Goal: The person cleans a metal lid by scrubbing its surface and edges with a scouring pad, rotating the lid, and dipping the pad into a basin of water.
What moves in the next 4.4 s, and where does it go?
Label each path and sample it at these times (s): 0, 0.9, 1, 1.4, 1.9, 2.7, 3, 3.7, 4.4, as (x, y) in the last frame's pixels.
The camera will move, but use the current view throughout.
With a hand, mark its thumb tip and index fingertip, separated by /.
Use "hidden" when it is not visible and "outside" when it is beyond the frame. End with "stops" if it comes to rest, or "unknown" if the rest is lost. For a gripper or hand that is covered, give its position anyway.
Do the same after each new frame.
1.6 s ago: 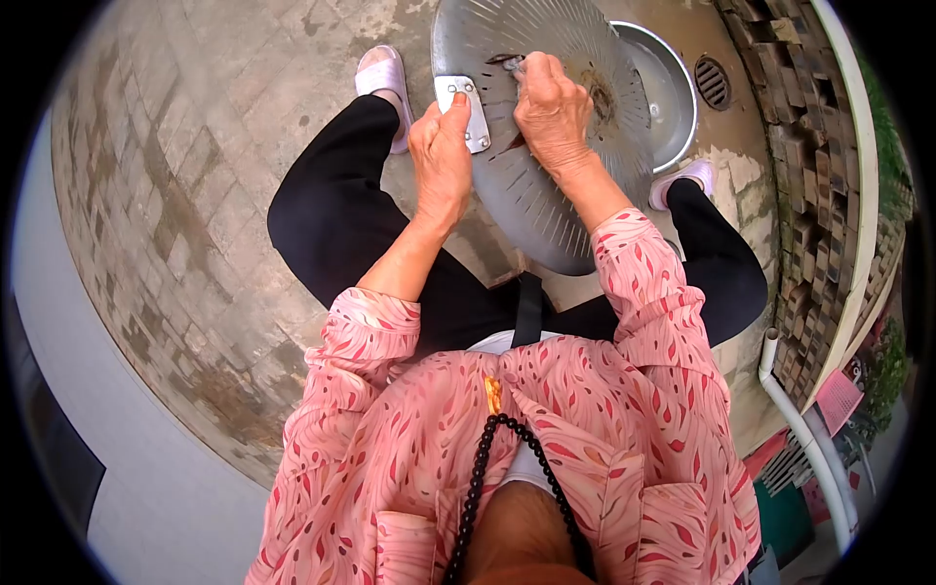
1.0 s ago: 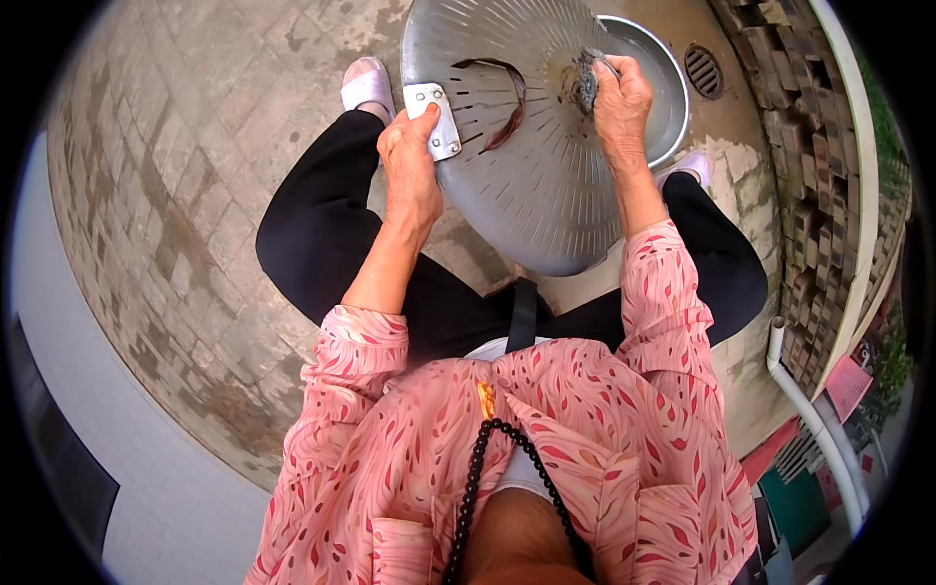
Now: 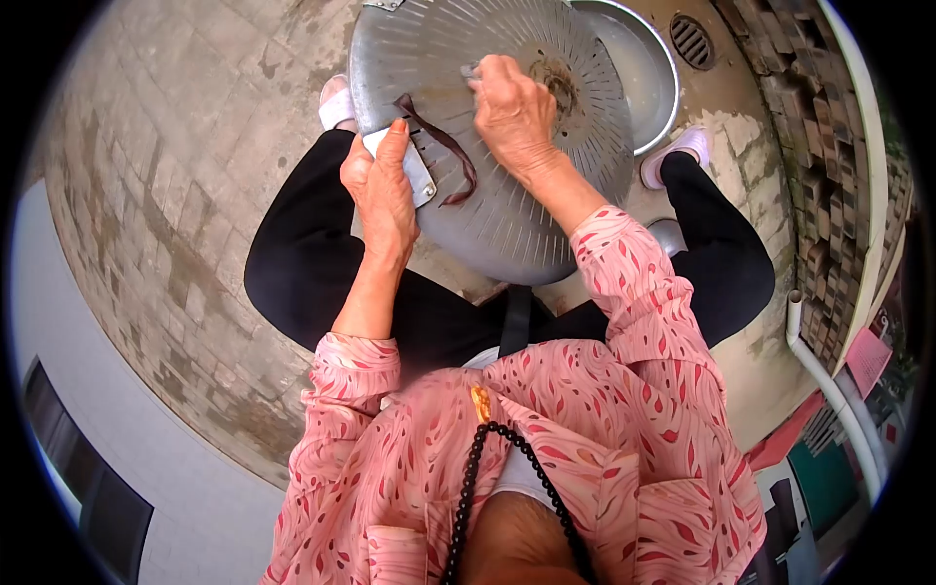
round slotted metal lid: (494, 124) (482, 96) (484, 88) (490, 92) (490, 98) (485, 118) (486, 117) (494, 113) (468, 72)
gray scouring pad: (472, 73) (637, 87) (648, 96) (586, 73) (432, 61) (428, 93) (423, 109) (451, 95) (615, 92)
left hand: (398, 125)/(400, 122) (358, 125)/(364, 120) (353, 123)/(358, 117) (362, 121)/(366, 114) (393, 132)/(378, 127) (401, 144)/(382, 135) (400, 145)/(383, 137) (399, 137)/(385, 138) (343, 121)/(330, 111)
right hand: (486, 81)/(492, 80) (636, 80)/(640, 80) (640, 96)/(645, 95) (588, 70)/(585, 63) (460, 58)/(468, 61) (456, 99)/(456, 91) (460, 99)/(461, 100) (482, 92)/(482, 94) (630, 91)/(628, 87)

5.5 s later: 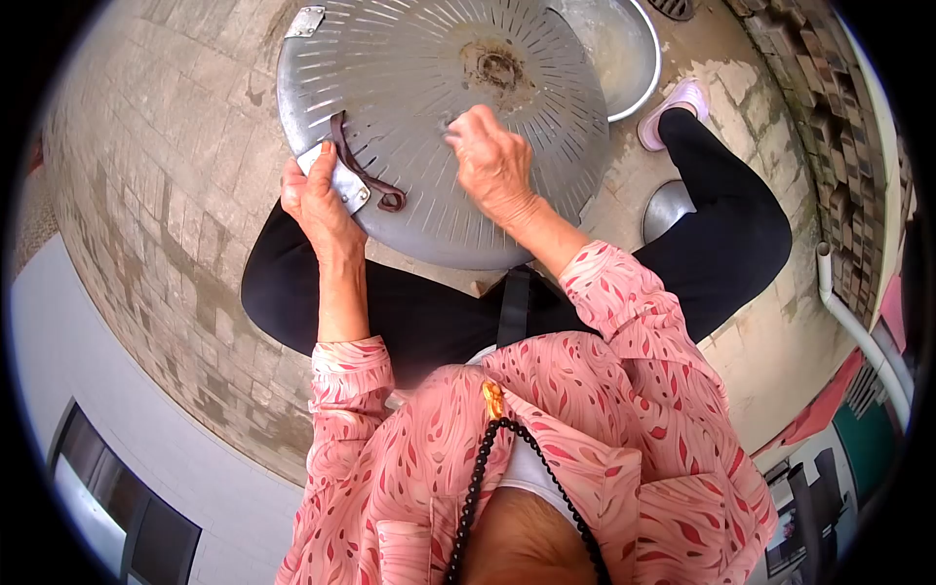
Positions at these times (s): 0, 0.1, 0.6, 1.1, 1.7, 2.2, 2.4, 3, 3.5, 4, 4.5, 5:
round slotted metal lid: (446, 105) (453, 103) (443, 110) (410, 123) (401, 129) (396, 120) (395, 119) (386, 119) (383, 114) (387, 117) (451, 114) (491, 143)
gray scouring pad: (450, 133) (429, 174) (447, 180) (413, 60) (355, 54) (336, 61) (270, 84) (286, 163) (259, 82) (299, 57) (463, 123) (478, 134)
left hand: (327, 145)/(324, 139) (328, 149)/(328, 141) (325, 149)/(323, 136) (364, 162)/(340, 141) (369, 163)/(345, 143) (367, 155)/(346, 139) (366, 157)/(347, 141) (366, 156)/(344, 141) (364, 156)/(344, 137) (358, 155)/(340, 137) (339, 107)/(345, 100) (370, 170)/(369, 162)
right hand: (464, 128)/(473, 130) (444, 169)/(456, 171) (466, 174)/(473, 167) (400, 65)/(405, 56) (353, 59)/(362, 49) (338, 66)/(347, 57) (284, 84)/(283, 78) (281, 141)/(276, 134) (274, 84)/(272, 78) (314, 59)/(311, 51) (466, 140)/(471, 120) (484, 147)/(486, 129)

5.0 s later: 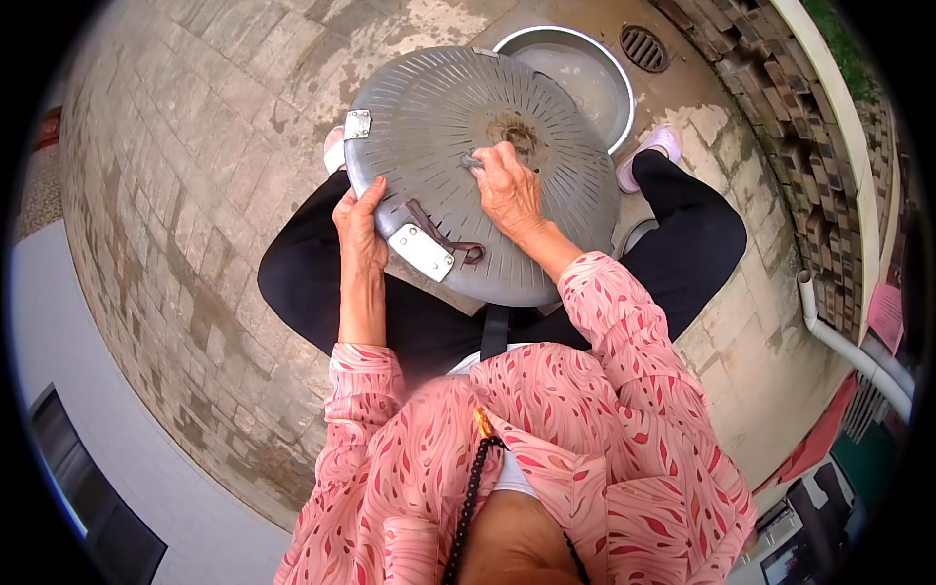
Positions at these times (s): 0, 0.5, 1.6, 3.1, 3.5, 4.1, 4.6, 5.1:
round slotted metal lid: (483, 168) (440, 129) (419, 134) (431, 137) (435, 134) (427, 103) (423, 104) (427, 126)
gray scouring pad: (472, 162) (435, 132) (426, 100) (391, 153) (385, 114) (593, 86) (455, 80) (373, 126)
left hand: (386, 182)/(384, 177) (373, 173)/(365, 159) (356, 163)/(375, 174) (353, 165)/(374, 174) (358, 164)/(377, 172) (318, 159)/(332, 158) (343, 146)/(352, 148) (358, 156)/(366, 178)
right hand: (477, 173)/(479, 158) (447, 144)/(449, 130) (427, 107)/(431, 101) (407, 147)/(414, 139) (389, 114)/(396, 113) (586, 86)/(595, 85) (452, 78)/(455, 72) (395, 118)/(396, 112)

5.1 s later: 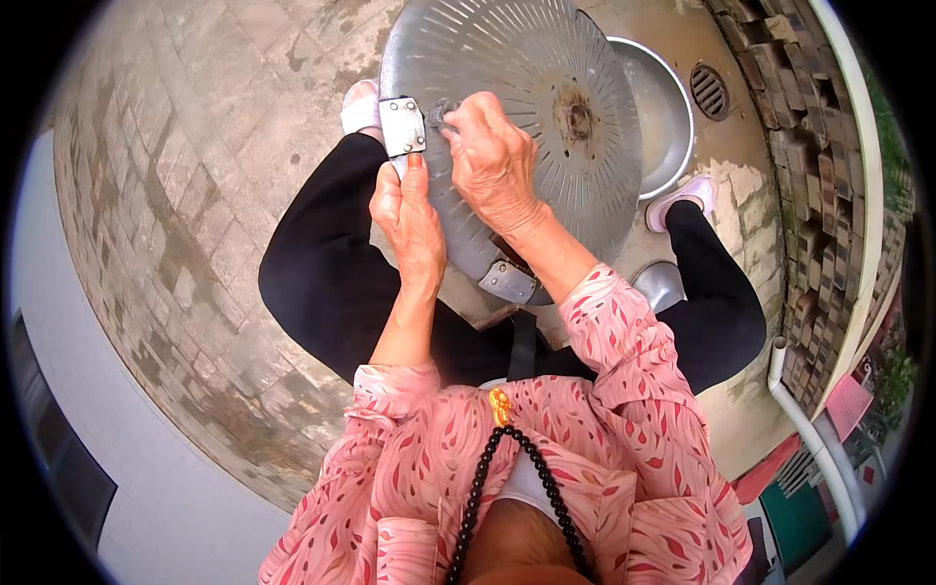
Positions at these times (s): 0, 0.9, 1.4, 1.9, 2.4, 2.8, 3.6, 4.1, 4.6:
round slotted metal lid: (515, 143) (507, 157) (507, 156) (495, 157) (501, 165) (498, 182) (526, 162) (532, 163) (509, 141)
gray scouring pad: (442, 117) (493, 92) (398, 139) (385, 135) (391, 149) (557, 137) (510, 181) (552, 180) (467, 147)
left hand: (416, 155)/(418, 185) (422, 164)/(427, 193) (451, 169)/(436, 178) (450, 168)/(434, 181) (448, 167)/(433, 178) (433, 164)/(422, 195) (432, 168)/(431, 170) (419, 135)/(421, 137) (429, 175)/(417, 151)
right hand: (472, 116)/(477, 108) (484, 104)/(485, 101) (417, 130)/(408, 126) (403, 134)/(399, 129) (404, 141)/(397, 140) (537, 140)/(543, 136) (518, 175)/(531, 179) (549, 194)/(559, 181) (483, 151)/(491, 143)

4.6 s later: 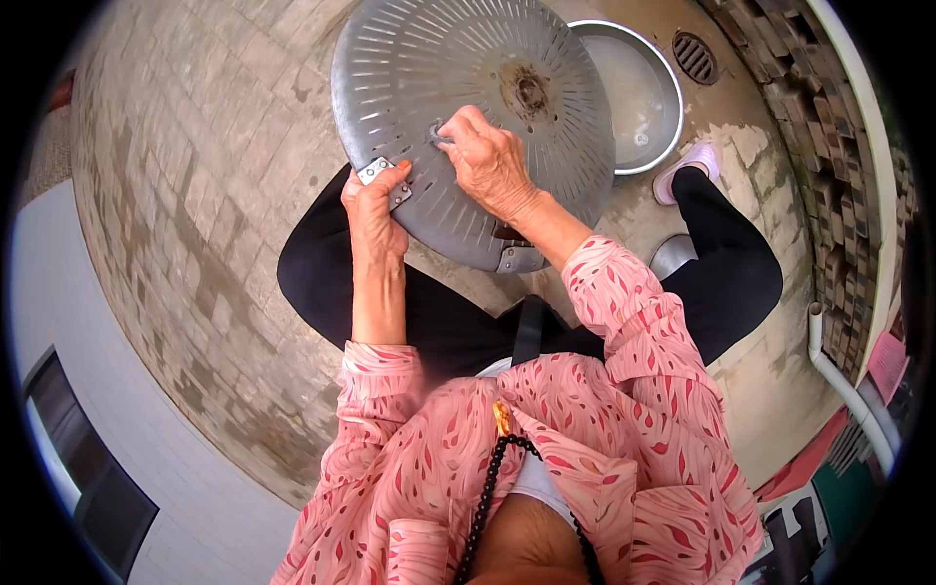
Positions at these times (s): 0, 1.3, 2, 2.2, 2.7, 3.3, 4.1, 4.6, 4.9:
round slotted metal lid: (475, 124) (469, 135) (470, 149) (474, 146) (459, 133) (456, 137) (453, 139) (451, 136) (483, 133)
gray scouring pad: (440, 136) (443, 89) (461, 89) (463, 91) (360, 112) (368, 159) (363, 139) (479, 73) (540, 98)
left hand: (410, 164)/(398, 147) (442, 173)/(425, 150) (440, 179)/(425, 157) (441, 174)/(426, 152) (441, 170)/(425, 151) (437, 175)/(423, 157) (439, 172)/(424, 156) (429, 171)/(415, 153) (410, 147)/(413, 135)
right hand: (455, 138)/(460, 129) (451, 89)/(459, 86) (463, 91)/(472, 87) (464, 95)/(473, 92) (368, 113)/(370, 107) (373, 150)/(371, 143) (373, 136)/(370, 130) (476, 83)/(478, 74) (543, 102)/(548, 96)

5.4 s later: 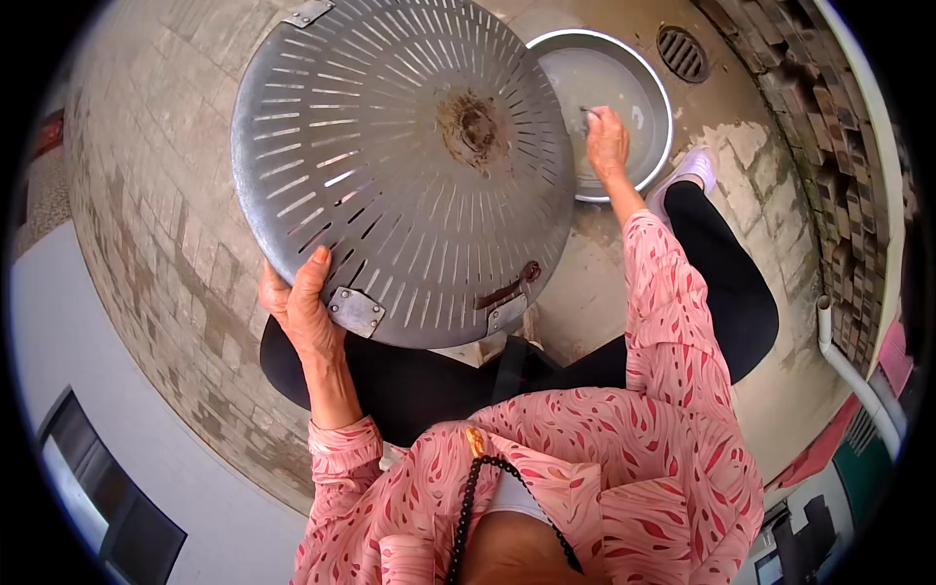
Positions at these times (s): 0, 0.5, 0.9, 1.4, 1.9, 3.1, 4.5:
round slotted metal lid: (409, 161) (429, 143) (422, 170) (396, 176) (378, 197) (447, 157) (474, 163)
gray scouring pad: (588, 116) (470, 105) (442, 94) (283, 148) (279, 83) (628, 128) (638, 114)
left hand: (320, 251)/(301, 221) (337, 222)/(326, 190) (368, 223)/(350, 188) (369, 228)/(354, 196) (362, 234)/(351, 208) (347, 224)/(340, 211) (348, 218)/(348, 212)
right hand: (588, 117)/(591, 112) (468, 112)/(470, 103) (445, 106)/(443, 95) (300, 127)/(285, 128) (289, 91)/(284, 90) (631, 126)/(630, 119) (628, 117)/(626, 104)

